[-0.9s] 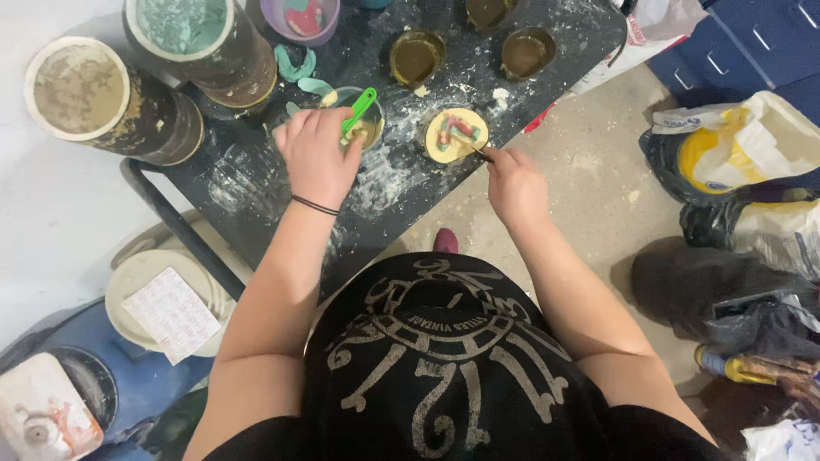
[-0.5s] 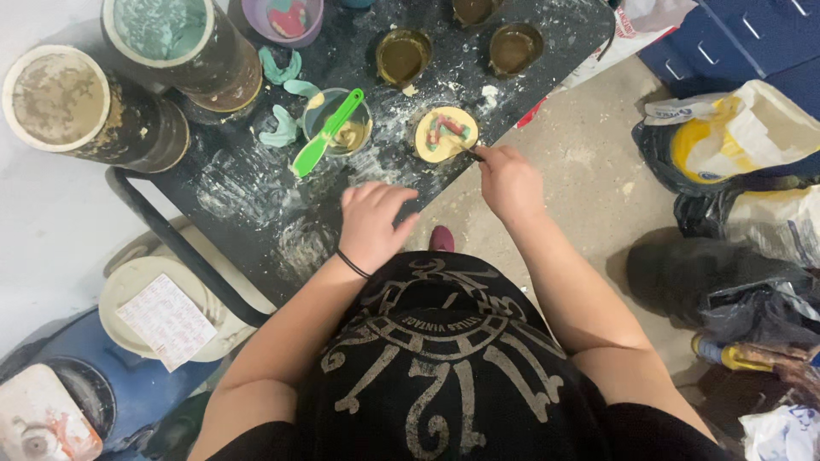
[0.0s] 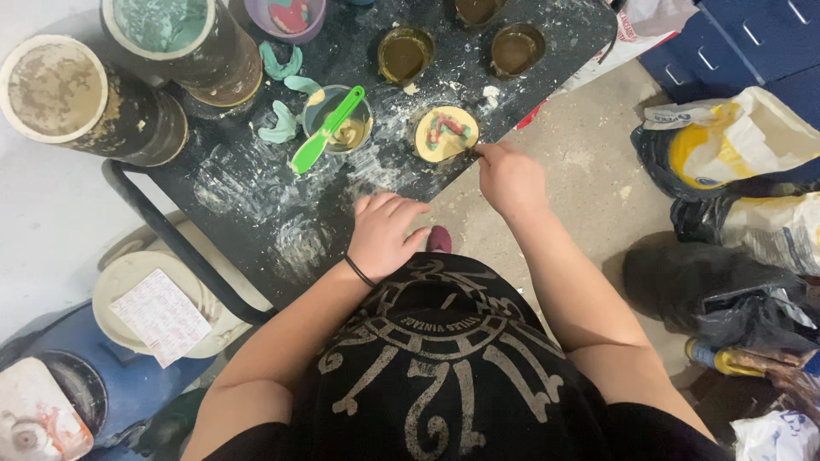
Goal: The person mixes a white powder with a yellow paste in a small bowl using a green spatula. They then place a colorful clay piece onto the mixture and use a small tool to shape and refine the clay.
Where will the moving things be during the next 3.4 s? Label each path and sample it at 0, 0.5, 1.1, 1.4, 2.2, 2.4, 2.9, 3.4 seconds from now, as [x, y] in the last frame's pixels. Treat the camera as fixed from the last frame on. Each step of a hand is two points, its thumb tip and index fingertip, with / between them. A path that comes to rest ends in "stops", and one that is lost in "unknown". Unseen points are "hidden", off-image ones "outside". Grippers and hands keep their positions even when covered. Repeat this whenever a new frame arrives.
small dark-handled metal sculpting tool: [469, 150] [467, 152] [468, 141] [425, 129] [374, 143] [464, 131] [464, 150] [467, 151]
left hand: [425, 230]/[428, 207] [424, 230]/[426, 211] [422, 229]/[423, 210] [387, 201]/[382, 181] [357, 169]/[317, 81] [358, 183]/[330, 114] [421, 230]/[420, 184] [420, 232]/[420, 191]
right hand: [482, 162]/[480, 150] [483, 164]/[482, 155] [484, 155]/[481, 145] [447, 143]/[439, 128] [395, 142]/[388, 141] [481, 139]/[475, 127] [477, 168]/[473, 154] [481, 167]/[477, 155]

